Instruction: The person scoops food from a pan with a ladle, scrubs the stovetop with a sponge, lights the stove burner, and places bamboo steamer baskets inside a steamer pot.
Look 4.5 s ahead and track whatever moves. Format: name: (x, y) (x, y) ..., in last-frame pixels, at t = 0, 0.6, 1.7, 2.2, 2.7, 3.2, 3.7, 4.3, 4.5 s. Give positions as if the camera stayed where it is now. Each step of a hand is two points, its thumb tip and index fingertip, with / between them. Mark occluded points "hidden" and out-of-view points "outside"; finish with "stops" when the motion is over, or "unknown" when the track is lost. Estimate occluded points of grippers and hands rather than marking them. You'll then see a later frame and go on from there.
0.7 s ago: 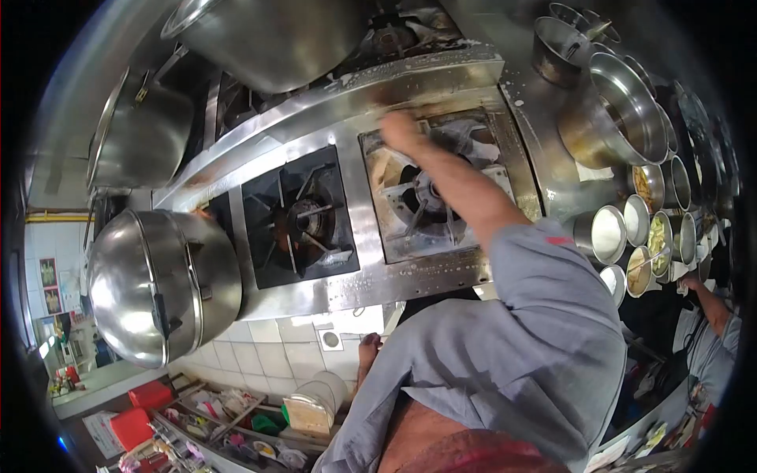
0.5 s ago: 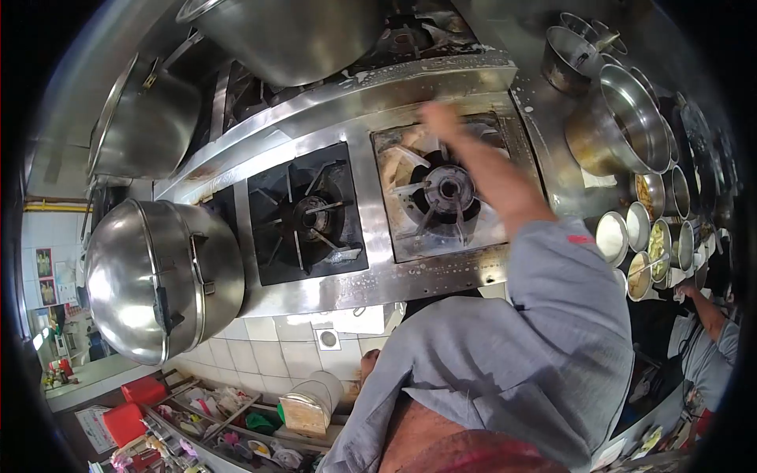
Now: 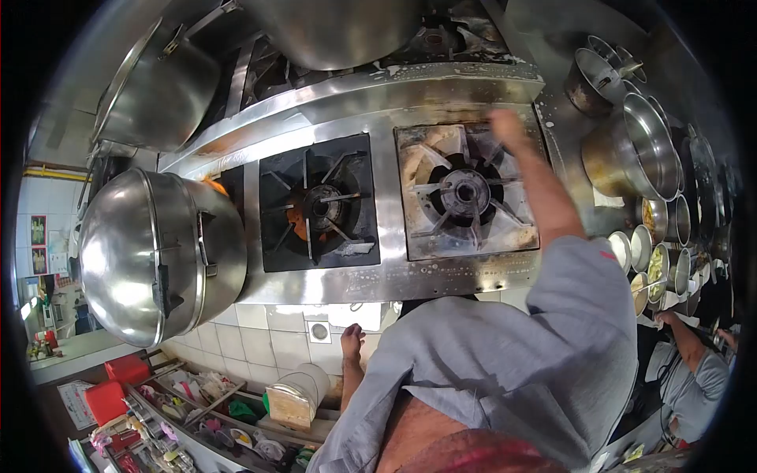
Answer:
dark scouring sponge: hidden hidden (446, 120) (448, 122) (450, 124) (428, 110) (405, 97) (475, 87) (421, 82)
left hand: (358, 328)/(359, 325) (364, 327)/(367, 327) (362, 327)/(364, 325) (363, 329)/(364, 327) (366, 332)/(366, 330) (361, 334)/(362, 332) (361, 360)/(359, 355) (341, 332)/(341, 329) (351, 347)/(351, 342)
right hand: (488, 122)/(483, 124) (437, 123)/(437, 122) (456, 123)/(450, 120) (505, 119)/(502, 119) (470, 125)/(458, 124) (503, 97)/(500, 91) (385, 87)/(420, 95) (431, 67)/(468, 87) (392, 74)/(438, 79)

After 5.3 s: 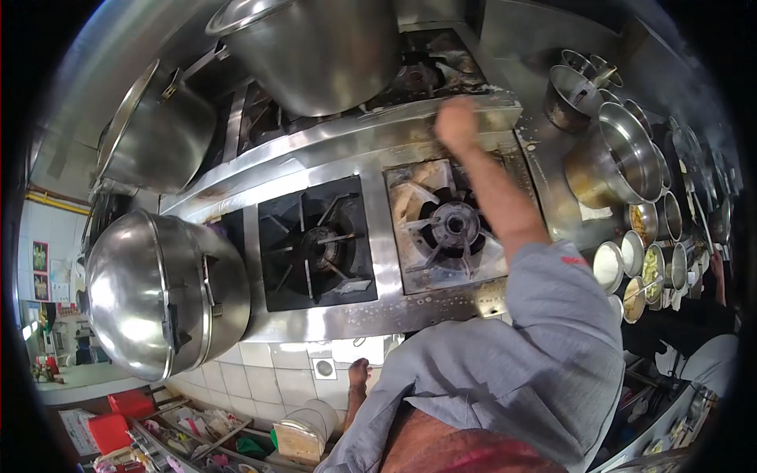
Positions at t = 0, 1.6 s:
left hand: (367, 360)/(367, 357) (349, 372)/(351, 371)
right hand: (442, 116)/(447, 108) (422, 113)/(446, 132)

